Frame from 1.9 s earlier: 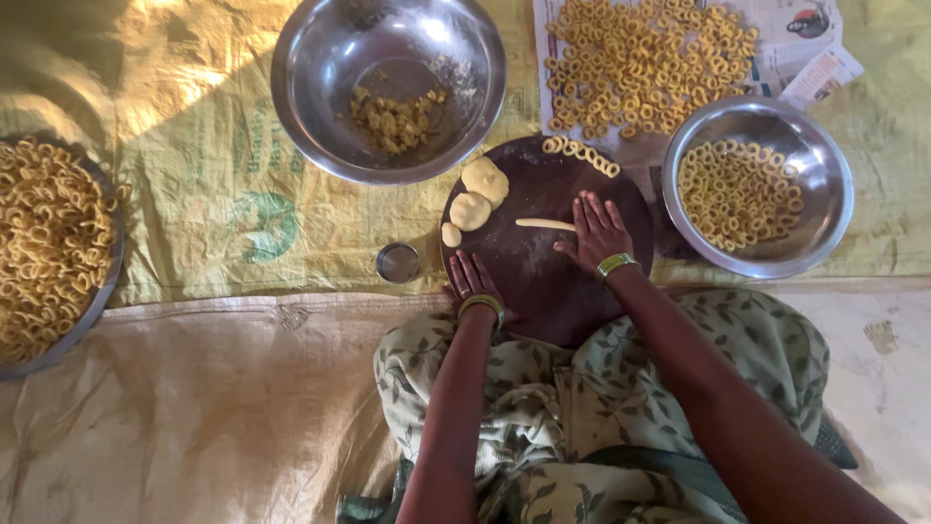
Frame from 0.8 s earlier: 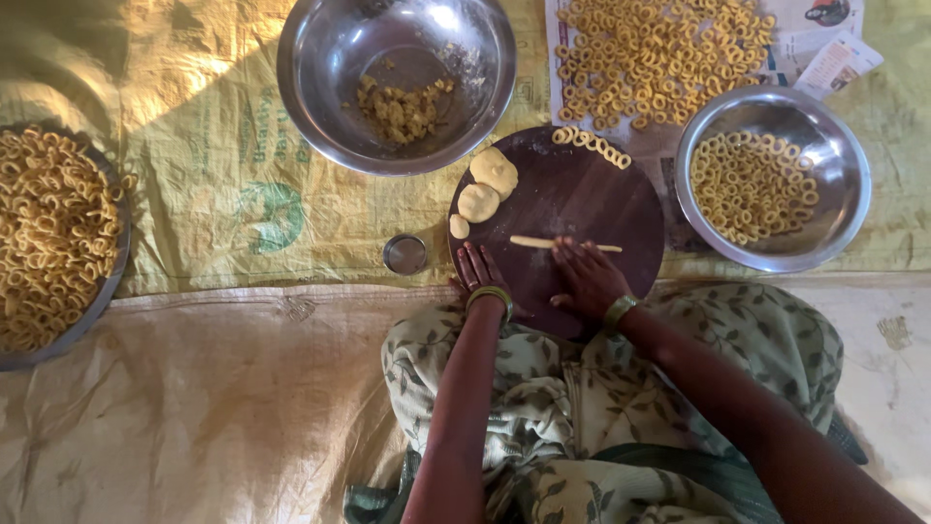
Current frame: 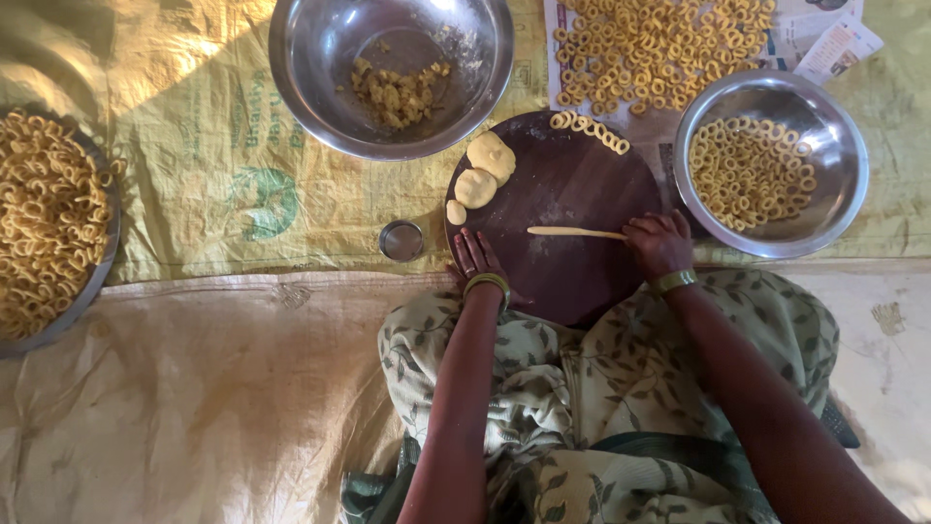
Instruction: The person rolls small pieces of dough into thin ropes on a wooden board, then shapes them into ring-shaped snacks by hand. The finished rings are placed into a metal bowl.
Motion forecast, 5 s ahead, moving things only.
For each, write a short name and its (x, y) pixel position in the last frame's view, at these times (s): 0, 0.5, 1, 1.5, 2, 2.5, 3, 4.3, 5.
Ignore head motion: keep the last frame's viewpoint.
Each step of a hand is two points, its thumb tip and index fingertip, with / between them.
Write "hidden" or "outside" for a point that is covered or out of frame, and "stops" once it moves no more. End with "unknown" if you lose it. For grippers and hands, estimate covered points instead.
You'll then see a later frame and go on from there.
thin dough rope: (580, 233) (574, 210) (583, 237) (579, 224) (579, 215) (573, 239) (575, 223) (583, 232) (581, 233)
left hand: (521, 296)/(479, 237) (495, 261)/(477, 231) stops
right hand: (628, 242)/(625, 229) (557, 230)/(575, 183) (559, 283)/(571, 236) (550, 266)/(562, 213) (553, 234)/(569, 186) (539, 295)/(549, 240) (544, 266)/(560, 213) (543, 267)/(558, 222) (538, 280)/(549, 232)

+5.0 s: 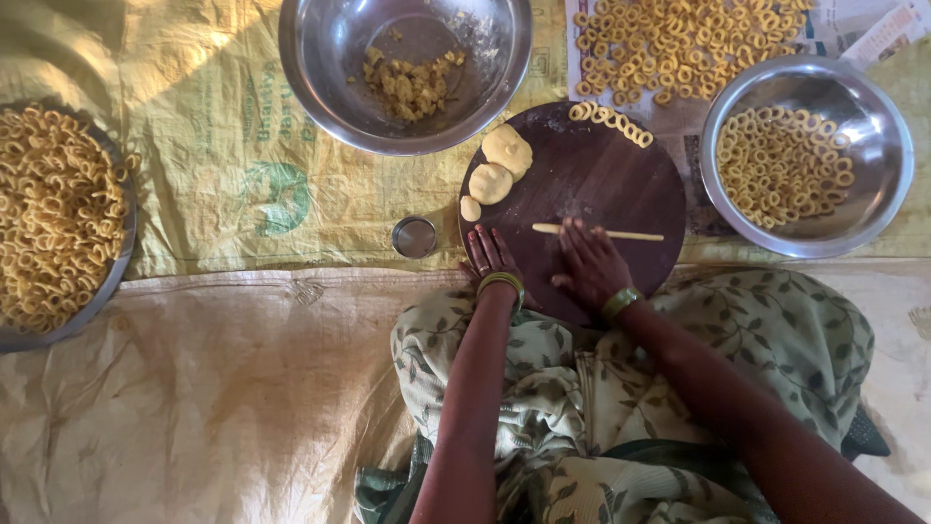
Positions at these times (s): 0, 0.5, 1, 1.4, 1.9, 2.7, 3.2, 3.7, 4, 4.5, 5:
thin dough rope: (598, 233) (595, 234) (600, 209) (595, 234) (593, 239) (590, 233) (594, 234) (590, 238) (611, 225) (618, 216) (615, 237)
right hand: (553, 279)/(565, 230) (550, 283)/(553, 230) (545, 224)/(565, 169) (540, 277)/(546, 226) (537, 294)/(545, 238) (531, 274)/(540, 222) (536, 280)/(546, 225) (642, 242)/(639, 229) (672, 224)/(671, 220) (574, 242)/(597, 196) (573, 290)/(595, 238)

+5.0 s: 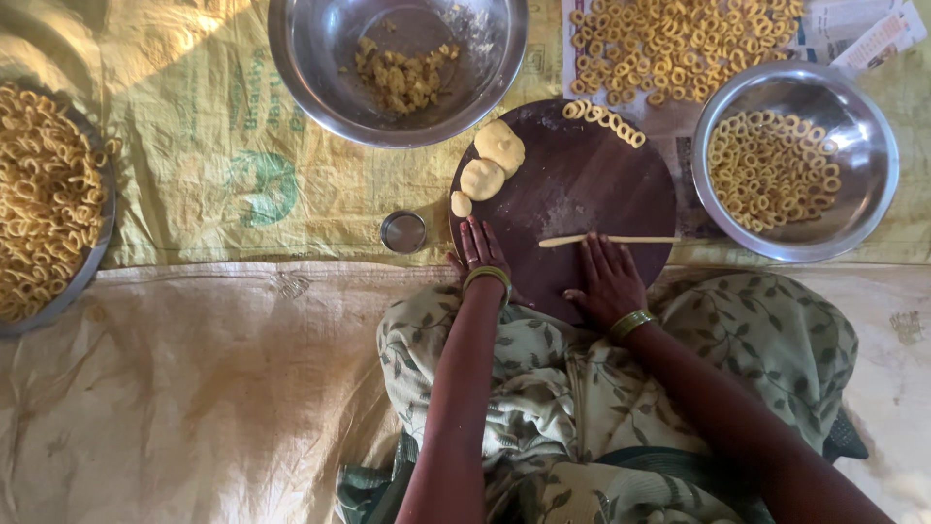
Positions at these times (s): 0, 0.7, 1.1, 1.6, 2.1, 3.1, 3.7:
thin dough rope: (607, 239) (604, 243) (609, 208) (600, 234) (597, 235) (597, 227) (589, 240)
right hand: (563, 291)/(587, 238) (555, 297)/(568, 241) (561, 219)/(579, 172) (540, 276)/(552, 223) (538, 286)/(542, 230) (526, 255)/(533, 202) (516, 276)/(519, 224)

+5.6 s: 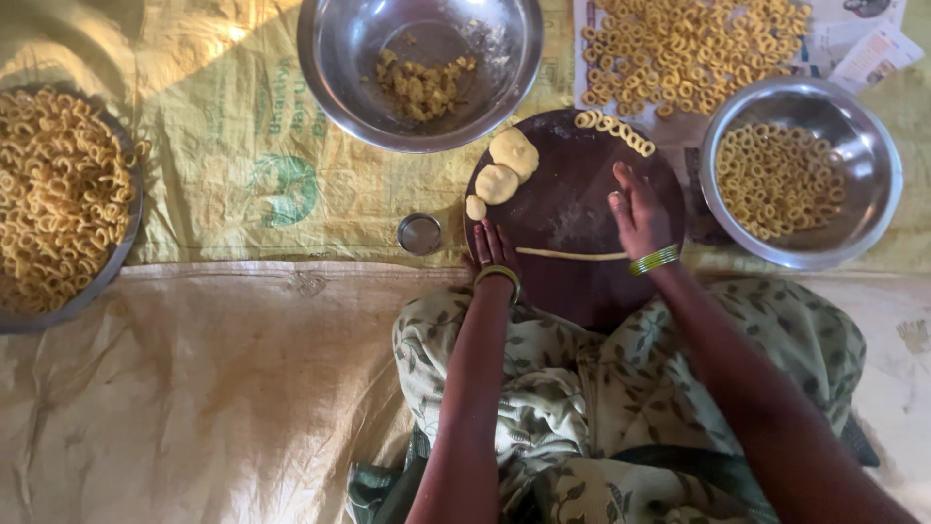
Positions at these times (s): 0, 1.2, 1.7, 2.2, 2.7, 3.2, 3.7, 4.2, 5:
thin dough rope: (589, 256) (584, 270) (585, 257) (611, 242) (599, 227) (601, 236) stops
short curved dough rope: hidden hidden (552, 242) (507, 195) (515, 205) stops
left hand: (510, 253)/(498, 226) (562, 261)/(563, 258) (548, 244)/(550, 242) (488, 209)/(470, 196) (527, 242)/(511, 215) (703, 464)/(758, 409) (653, 379)/(679, 323) (642, 361)/(668, 310) (723, 454)/(793, 440)
right hand: (613, 201)/(615, 177) (577, 276)/(596, 267) (589, 264)/(593, 256) (609, 246)/(612, 234) (629, 233)/(633, 219) (639, 247)/(658, 229) stops

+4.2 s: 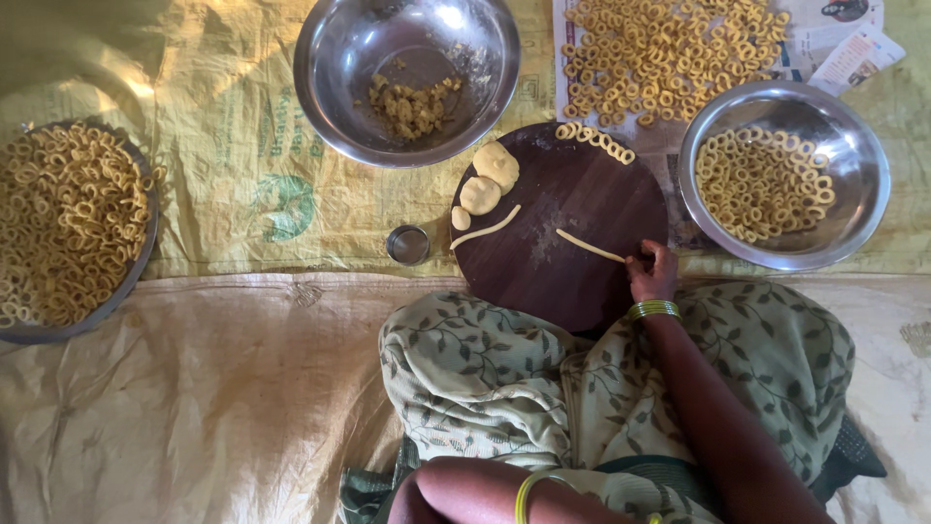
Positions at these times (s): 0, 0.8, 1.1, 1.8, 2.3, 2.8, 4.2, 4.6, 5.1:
thin dough rope: (592, 247) (592, 246) (594, 244) (581, 235) (576, 260) (567, 249) (565, 225) (574, 223) (566, 240)
left hand: (604, 367)/(627, 316) (685, 459)/(747, 444) (536, 276)/(538, 258) (532, 288)/(517, 235) (544, 295)/(515, 237) (543, 295)/(512, 236) stops
right hand: (627, 256)/(646, 238) (629, 257)/(647, 240) (631, 255)/(647, 242) (581, 243)/(586, 221) (620, 253)/(624, 234) (576, 251)/(583, 243) (577, 272)/(590, 223) (586, 257)/(602, 211) (571, 290)/(590, 246)

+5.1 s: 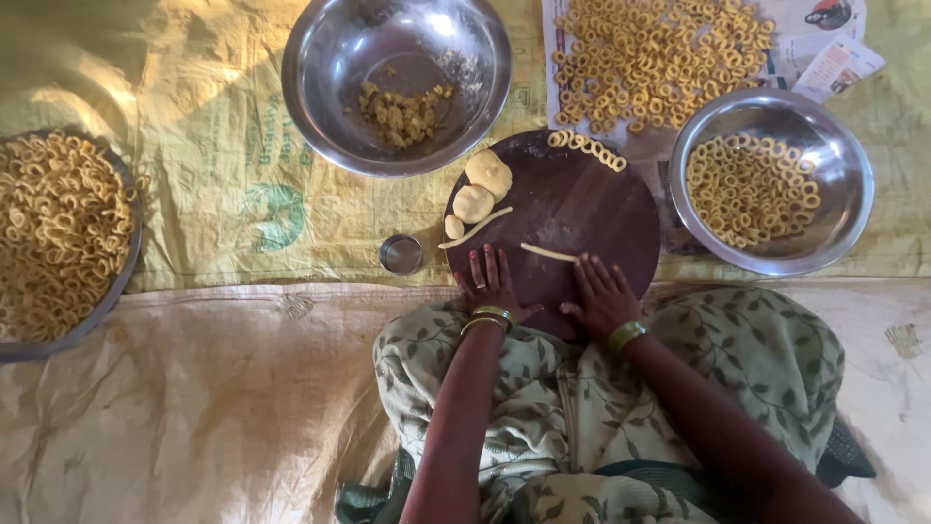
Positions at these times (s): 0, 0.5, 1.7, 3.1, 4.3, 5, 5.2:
right hand: (563, 305)/(580, 260) (567, 300)/(588, 255) (549, 313)/(575, 264) (597, 292)/(621, 252) (597, 293)/(622, 250) (556, 300)/(573, 249) (553, 321)/(568, 270)

